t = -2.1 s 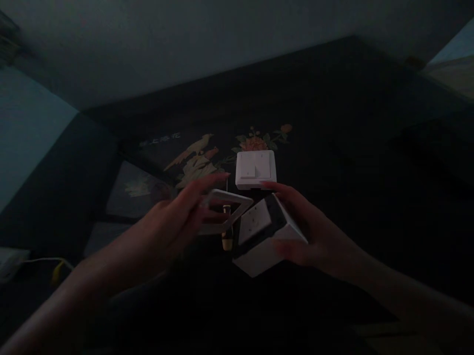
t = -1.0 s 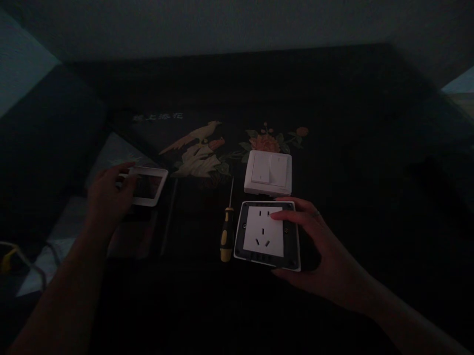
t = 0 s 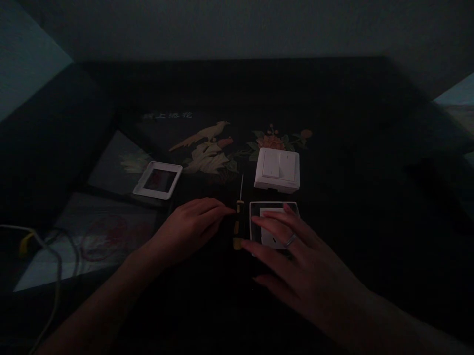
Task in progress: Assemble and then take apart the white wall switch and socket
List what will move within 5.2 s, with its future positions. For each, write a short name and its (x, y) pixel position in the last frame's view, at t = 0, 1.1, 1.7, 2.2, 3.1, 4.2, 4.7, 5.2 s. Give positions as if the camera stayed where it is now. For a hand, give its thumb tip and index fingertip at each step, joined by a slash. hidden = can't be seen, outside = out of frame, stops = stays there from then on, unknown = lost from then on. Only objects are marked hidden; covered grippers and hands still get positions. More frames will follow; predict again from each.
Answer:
yellow and black screwdriver: (239, 217) (373, 169) (403, 193) (376, 200) (374, 210) (358, 199) (354, 193) (351, 196)
left hand: (220, 216)/(234, 214) (204, 190)/(217, 188) (278, 274)/(270, 194) (273, 257)/(276, 200) stops

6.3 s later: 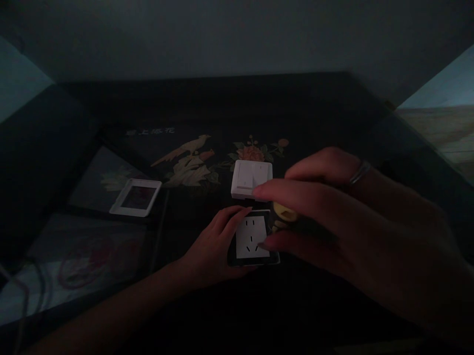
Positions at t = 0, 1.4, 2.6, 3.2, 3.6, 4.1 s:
yellow and black screwdriver: (284, 214) (289, 211) (287, 208) (291, 220) (293, 211) (291, 205)
right hand: (275, 218)/(255, 205) (271, 216)/(260, 200) (288, 215)/(257, 187) (296, 226)/(264, 193) (310, 217)/(265, 185) (306, 232)/(264, 212)

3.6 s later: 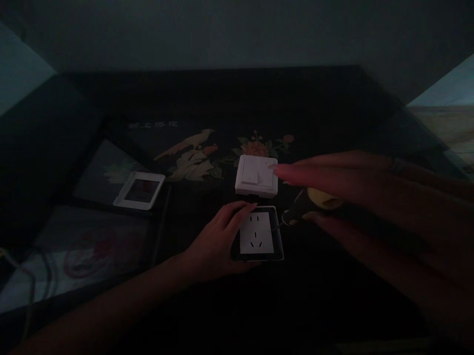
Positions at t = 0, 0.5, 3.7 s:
right hand: (323, 213)/(278, 177) (326, 227)/(274, 206) unknown

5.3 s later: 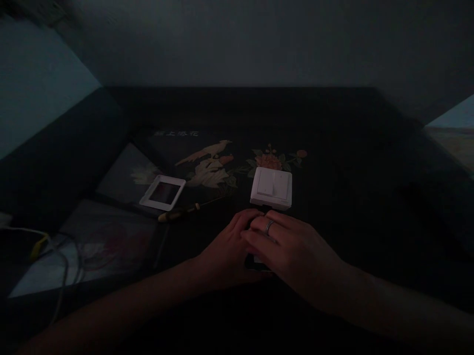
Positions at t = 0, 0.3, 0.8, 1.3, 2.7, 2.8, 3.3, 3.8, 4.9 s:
white five-hole socket box: (259, 256) (270, 251) (271, 250) (270, 248) (268, 245) stops
yellow and black screwdriver: (185, 210) (185, 210) hidden hidden (327, 202) (327, 214) (327, 227) (335, 232) (316, 221)
left hand: (269, 273)/(270, 228) (271, 285)/(272, 225) (276, 285)/(275, 225) (268, 276)/(272, 224) (265, 269)/(277, 225) stops
right hand: (252, 241)/(243, 239) (247, 223)/(238, 226) (169, 218)/(161, 210) (179, 193)/(141, 194) (308, 212)/(321, 183) (308, 223)/(314, 202) (315, 242)/(290, 215) (327, 241)/(304, 216) (308, 229)/(284, 200)

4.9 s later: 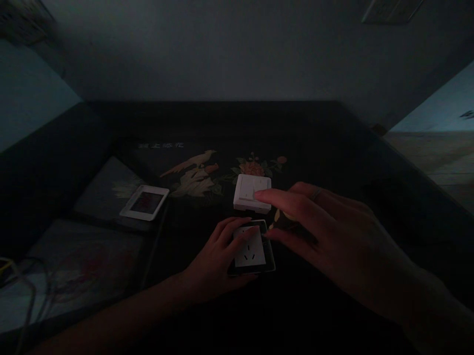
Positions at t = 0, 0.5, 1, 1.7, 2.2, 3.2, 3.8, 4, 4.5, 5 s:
white five-hole socket box: (250, 248) (251, 247) (268, 259) (249, 248) (250, 247) (250, 247) (251, 250) (252, 248) (252, 251) (252, 253)
yellow and black screwdriver: (281, 217) (307, 198) (242, 257) (175, 209) (200, 203) (212, 209) (217, 227) (218, 233) (220, 231) (221, 229)
left hand: (250, 273)/(258, 228) (253, 283)/(256, 226) (265, 284)/(266, 234) (180, 197)/(182, 170) (212, 205)/(215, 190) (219, 221)/(235, 197) (228, 239)/(256, 230) (240, 246)/(238, 225) (233, 241)/(245, 221) (233, 251)/(255, 229)
right hand: (275, 225)/(251, 201) (291, 214)/(290, 183) (246, 291)/(240, 198) (258, 269)/(250, 233) (260, 270)/(248, 235) stops

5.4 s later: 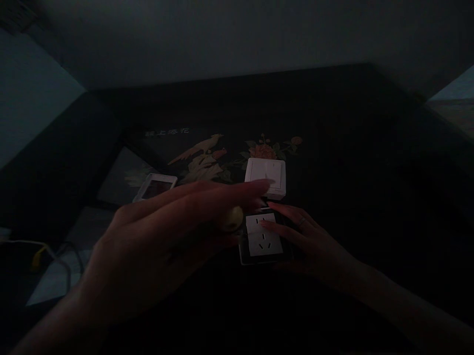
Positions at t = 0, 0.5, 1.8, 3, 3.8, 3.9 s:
yellow and black screwdriver: (232, 218) (230, 214) (233, 229) hidden (234, 220) hidden
left hand: (234, 228)/(255, 186) (230, 224)/(251, 188) (225, 227)/(265, 204) (237, 229)/(247, 207) (232, 228)/(248, 205) (236, 228)/(247, 210)

